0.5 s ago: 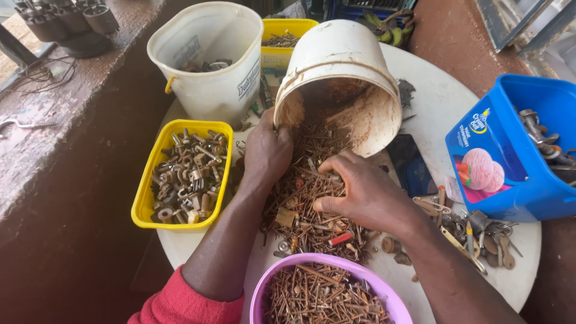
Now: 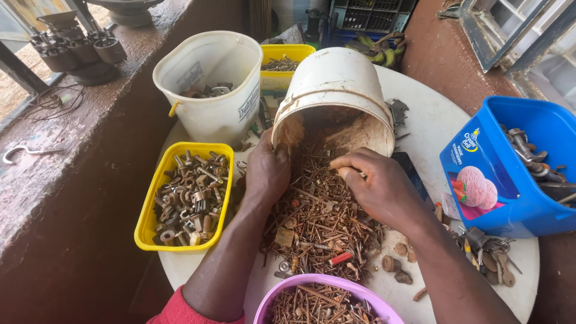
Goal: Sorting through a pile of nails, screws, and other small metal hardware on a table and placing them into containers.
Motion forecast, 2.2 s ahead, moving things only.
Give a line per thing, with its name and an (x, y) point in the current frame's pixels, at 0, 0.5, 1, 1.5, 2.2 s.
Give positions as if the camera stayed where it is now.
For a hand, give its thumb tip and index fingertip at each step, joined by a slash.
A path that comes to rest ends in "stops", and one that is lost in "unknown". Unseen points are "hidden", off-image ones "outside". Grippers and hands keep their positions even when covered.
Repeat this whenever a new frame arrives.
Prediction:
right hand: (335, 170)/(328, 165) (296, 160)/(301, 147) (296, 170)/(309, 144) (344, 129)/(329, 122) (329, 147)/(320, 149)

